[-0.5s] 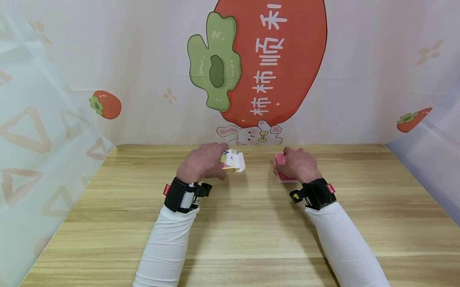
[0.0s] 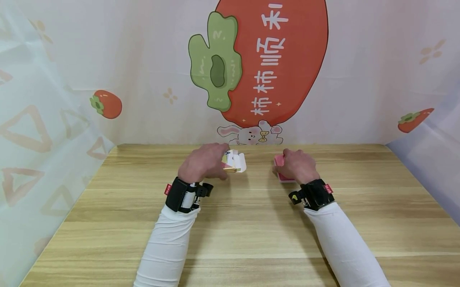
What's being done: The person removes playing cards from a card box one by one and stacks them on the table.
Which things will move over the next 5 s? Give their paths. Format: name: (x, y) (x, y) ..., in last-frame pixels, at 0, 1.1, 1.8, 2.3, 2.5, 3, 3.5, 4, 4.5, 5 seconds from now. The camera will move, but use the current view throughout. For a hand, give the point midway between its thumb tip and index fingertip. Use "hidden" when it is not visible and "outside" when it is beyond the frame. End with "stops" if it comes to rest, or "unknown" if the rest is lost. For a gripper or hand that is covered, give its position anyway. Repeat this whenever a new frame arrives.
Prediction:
red-backed playing card: (281, 163) (280, 164) (282, 163) (282, 163) (281, 163) (293, 167) stops
right hand: (278, 165) (277, 166) (277, 166) (278, 165) (278, 165) (273, 155) (242, 157) (237, 165) stops

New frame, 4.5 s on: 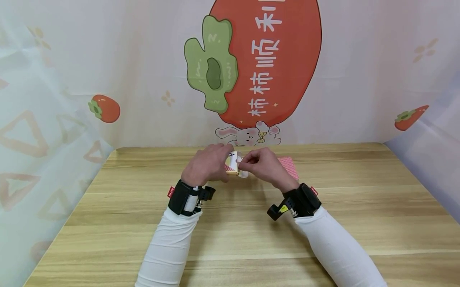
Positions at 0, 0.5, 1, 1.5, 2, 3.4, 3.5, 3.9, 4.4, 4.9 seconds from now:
right hand: (236, 167) (237, 169) (237, 170) (239, 163) (246, 161) (237, 168) (237, 168) (238, 169) (238, 171) (241, 170)

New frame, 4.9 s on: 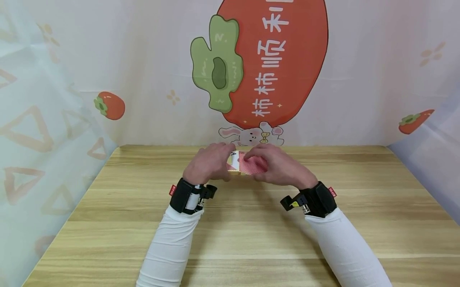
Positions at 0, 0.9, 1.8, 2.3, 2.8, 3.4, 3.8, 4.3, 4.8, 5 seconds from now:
red-backed playing card: (252, 163) (277, 161) (284, 160) (284, 161) (283, 161) stops
right hand: (245, 170) (257, 160) (273, 160) (277, 160) (278, 162) stops

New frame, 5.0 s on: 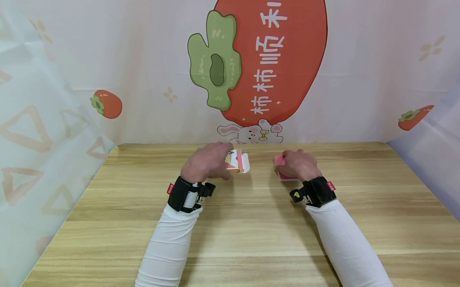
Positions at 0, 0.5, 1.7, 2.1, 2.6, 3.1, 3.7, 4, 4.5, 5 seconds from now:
red-backed playing card: (281, 162) (281, 162) (293, 166) stops
right hand: (278, 164) (278, 164) (278, 160) (255, 150) (241, 159) (242, 165) (241, 164) (242, 165) (248, 164) (252, 155)

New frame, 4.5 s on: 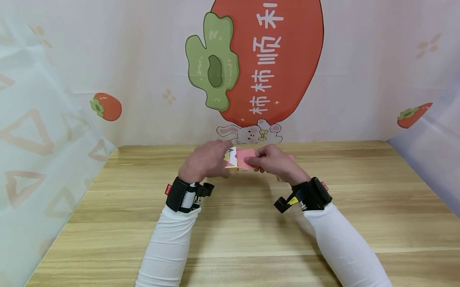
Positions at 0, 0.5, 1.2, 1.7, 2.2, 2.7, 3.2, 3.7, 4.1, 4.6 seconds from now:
red-backed playing card: (246, 159) (246, 160) (248, 161) (249, 162) (250, 163) (253, 163) (258, 162) (267, 160) (272, 161) (276, 160)
right hand: (247, 164) (251, 155) (238, 166) (239, 166) (243, 168) (245, 168) (251, 165) (260, 162) (267, 165) (271, 162)

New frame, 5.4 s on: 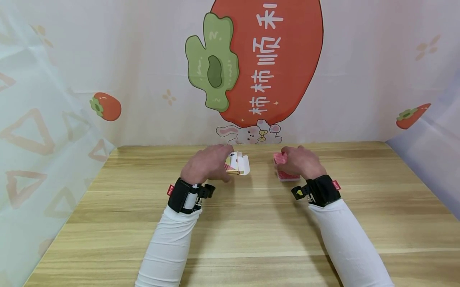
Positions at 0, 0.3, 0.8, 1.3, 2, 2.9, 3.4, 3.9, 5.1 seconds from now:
red-backed playing card: (281, 159) (281, 160) (281, 161) (279, 162) (279, 162) (290, 167) stops
right hand: (277, 162) (278, 163) (277, 164) (276, 164) (276, 164) (276, 160) (255, 154) (240, 162) (242, 165)

